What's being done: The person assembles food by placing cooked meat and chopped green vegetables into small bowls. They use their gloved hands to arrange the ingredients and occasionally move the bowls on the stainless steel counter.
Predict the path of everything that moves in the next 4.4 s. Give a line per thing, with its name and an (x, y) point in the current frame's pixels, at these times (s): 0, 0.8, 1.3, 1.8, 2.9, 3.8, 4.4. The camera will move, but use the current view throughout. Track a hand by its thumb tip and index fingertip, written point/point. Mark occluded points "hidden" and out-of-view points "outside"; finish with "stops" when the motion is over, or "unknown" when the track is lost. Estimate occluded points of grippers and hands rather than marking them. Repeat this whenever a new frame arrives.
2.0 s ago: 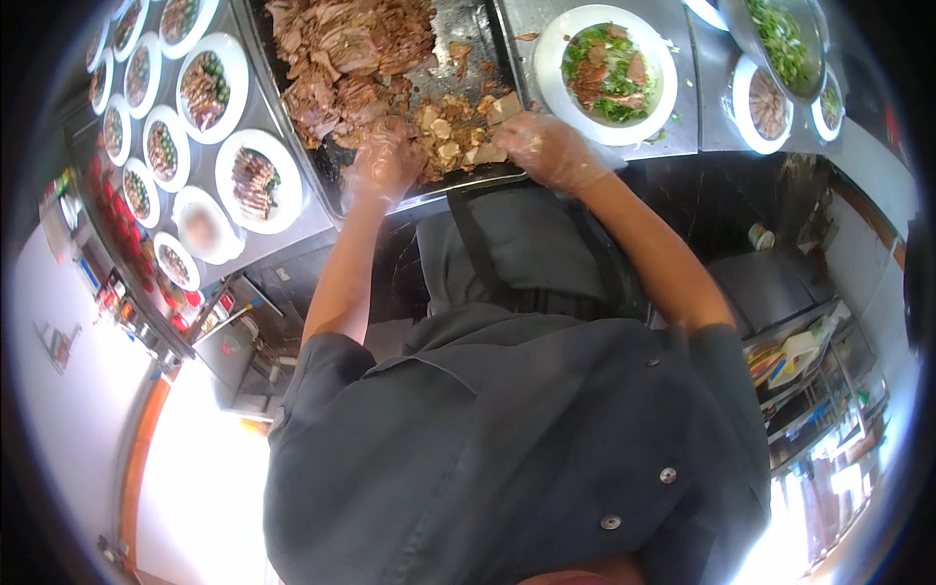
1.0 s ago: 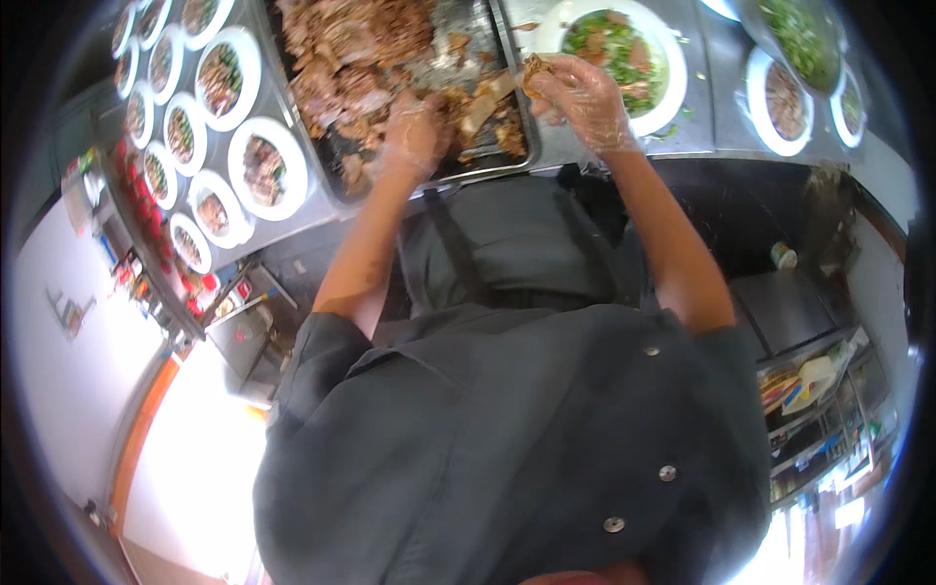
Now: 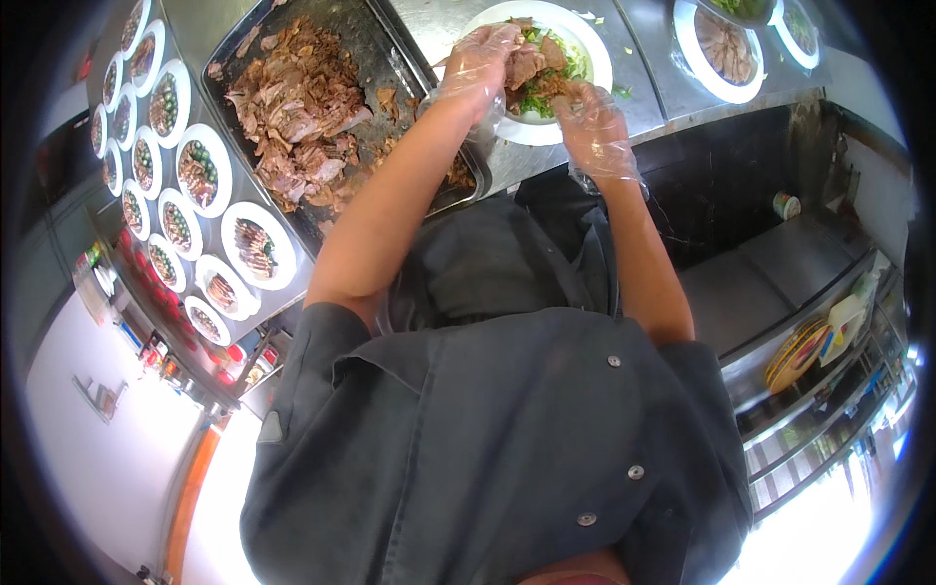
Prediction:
handful of cooked meat scraps: (525, 63) (483, 67) hidden hidden hidden hidden hidden
left hand: (513, 26)/(514, 32) (474, 85)/(473, 54) (353, 196)/(348, 193) (353, 228)/(343, 223) (373, 147)/(377, 147) (423, 145)/(417, 134) (514, 63)/(499, 58)
right hand: (556, 100)/(563, 85) (575, 79)/(572, 65) (423, 180)/(412, 183) (409, 190)/(392, 182) (467, 102)/(468, 79) (592, 89)/(576, 71) (574, 56)/(571, 43)

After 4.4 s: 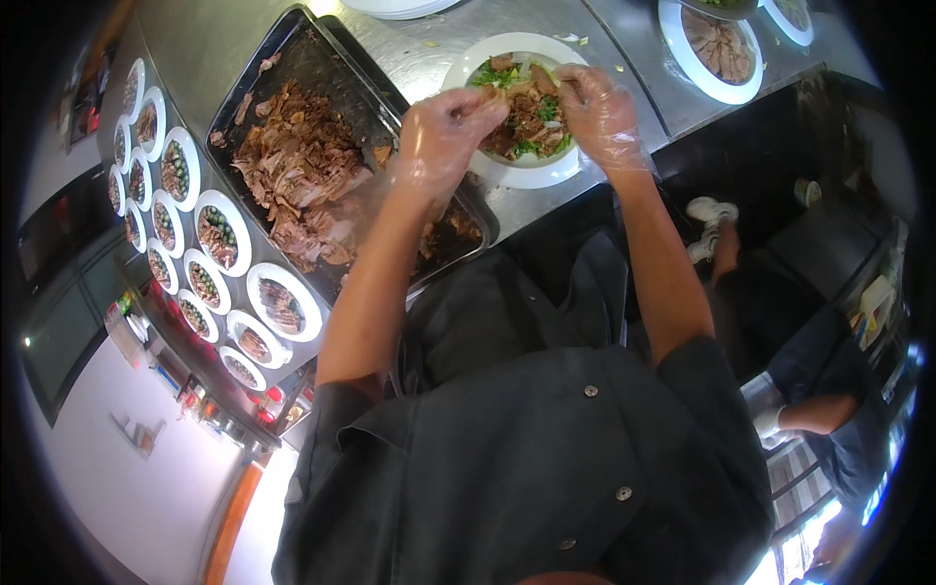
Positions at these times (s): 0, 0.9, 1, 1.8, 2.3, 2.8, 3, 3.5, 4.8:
left hand: (500, 110)/(486, 104) (365, 214)/(366, 206) (366, 238)/(364, 228) (376, 262)/(370, 250) (398, 243)/(393, 234) (412, 254)/(406, 235) (409, 247)/(409, 240) (408, 222)/(404, 204) (375, 250)/(368, 234)
right hand: (565, 87)/(560, 73) (517, 129)/(513, 114) (469, 150)/(462, 139) (484, 157)/(486, 149) (450, 223)/(439, 221) (448, 234)/(447, 233) (450, 237)/(434, 228) (493, 157)/(484, 128) (496, 201)/(480, 196)

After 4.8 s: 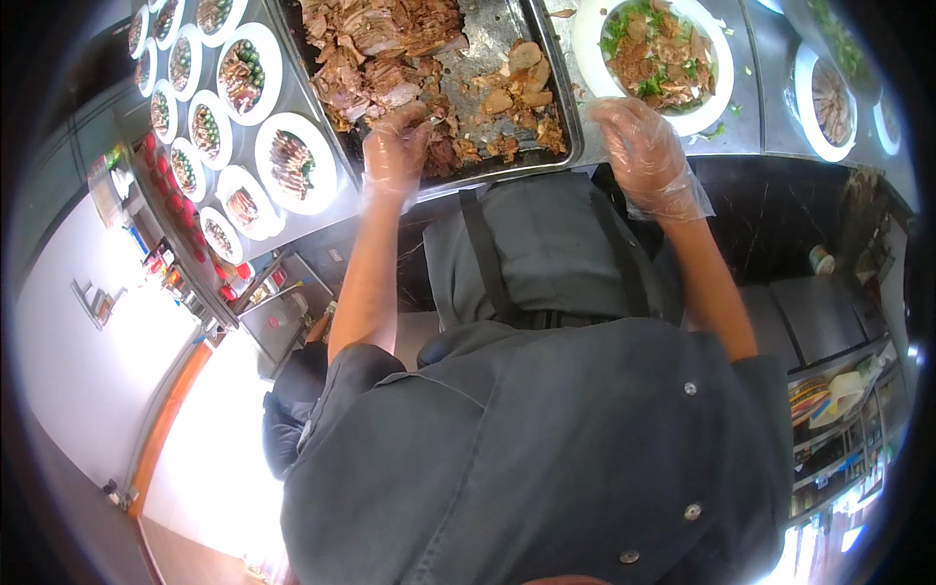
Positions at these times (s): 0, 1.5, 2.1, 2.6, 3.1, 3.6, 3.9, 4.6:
left hand: (432, 128)/(430, 109) (638, 50)/(632, 17) (667, 108)/(678, 14) (644, 85)/(669, 17) (639, 52)/(631, 4) (666, 27)/(667, 15) (653, 94)/(653, 13) (660, 79)/(648, 1)
right hand: (611, 124)/(598, 111) (680, 93)/(684, 79) (703, 53)/(700, 34) (681, 36)/(680, 23) (674, 29)/(663, 16) (693, 50)/(686, 39) (693, 36)/(683, 23) (712, 59)/(702, 42)

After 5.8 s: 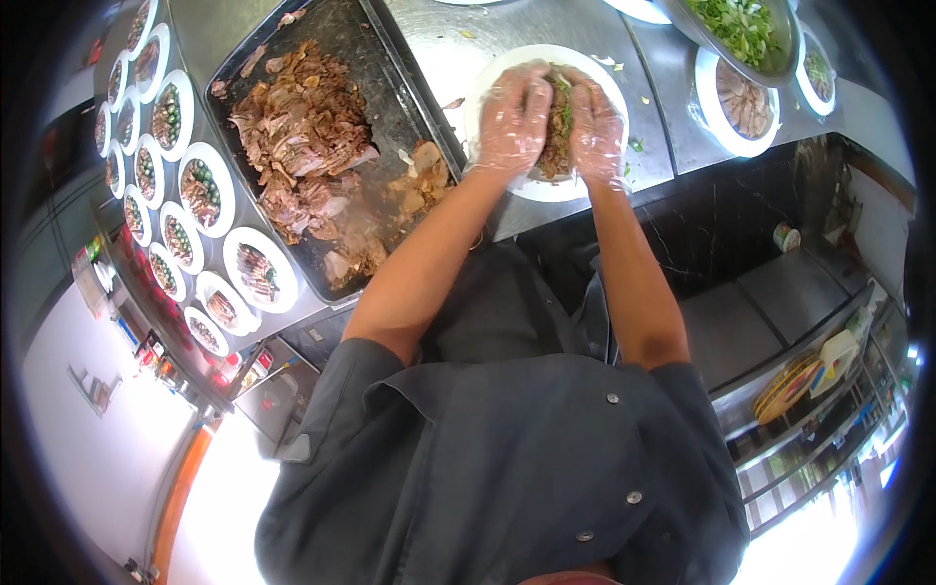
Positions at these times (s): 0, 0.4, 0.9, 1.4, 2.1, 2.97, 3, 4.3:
stack of cooked meat slices: hidden hidden hidden (330, 195) (312, 186) (353, 197) (359, 197) (406, 182)
left hand: (541, 85)/(545, 74) (342, 170)/(364, 158) (326, 241)/(332, 234) (323, 259)/(313, 252) (339, 194)/(321, 173) (357, 204)/(336, 194) (363, 204)/(342, 191) (419, 221)/(408, 168)
right hand: (574, 91)/(569, 77) (522, 151)/(520, 102) (509, 123)/(506, 97) (511, 126)/(508, 115) (487, 170)/(475, 161) (440, 210)/(428, 185) (431, 214)/(419, 185) (454, 209)/(457, 209)

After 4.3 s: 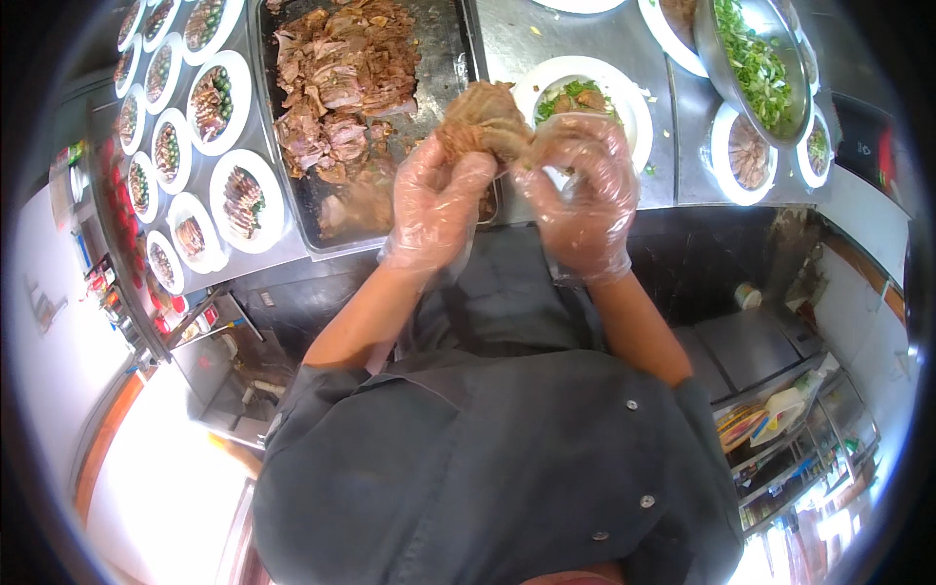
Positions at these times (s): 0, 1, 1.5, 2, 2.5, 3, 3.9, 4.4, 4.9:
stack of cooked meat slices: (484, 123) (489, 142) (464, 133) (474, 131) (484, 145) (532, 156) (568, 107) (571, 114) (561, 102)
left hand: (485, 161)/(484, 114) (482, 152)/(487, 115) (490, 154)/(473, 109) (503, 163)/(481, 107) (509, 164)/(497, 134) (549, 173)/(542, 153) (565, 118)/(565, 96) (579, 141)/(584, 106) (549, 121)/(560, 85)
right hand: (524, 158)/(541, 153) (532, 182)/(542, 161) (529, 163)/(532, 139) (523, 165)/(529, 156) (559, 171)/(566, 158) (589, 163)/(596, 145) (597, 135)/(607, 122) (574, 132)/(596, 110) (580, 140)/(599, 134)

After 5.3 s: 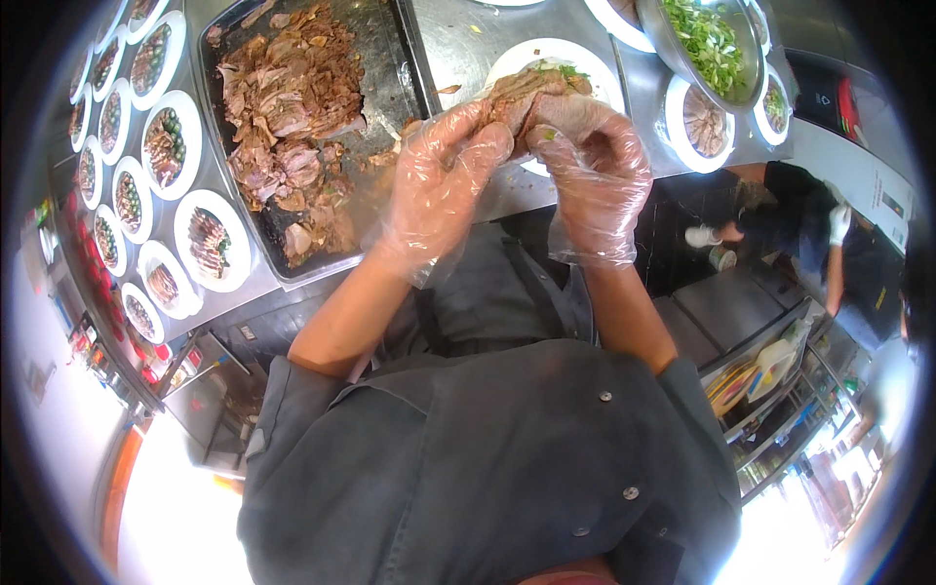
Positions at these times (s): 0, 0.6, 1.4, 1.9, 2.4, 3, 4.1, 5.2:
stack of cooked meat slices: (515, 111) (476, 107) (461, 133) (495, 143) (503, 150) (523, 123) (535, 118) hidden
small fan of cooked meat slices: hidden (549, 131) (552, 133) (553, 132) (556, 135) hidden hidden (817, 377)
left hand: (497, 126)/(511, 102) (504, 128)/(487, 87) (481, 140)/(474, 119) (508, 155)/(505, 133) (496, 146)/(505, 134) (506, 152)/(512, 125) (514, 138)/(524, 94) unknown
right hand: (536, 137)/(558, 119) (536, 148)/(554, 123) (556, 146)/(566, 134) (564, 144)/(578, 128) (580, 145)/(591, 121) (529, 153)/(552, 145) (547, 185)/(562, 164) (810, 472)/(813, 471)

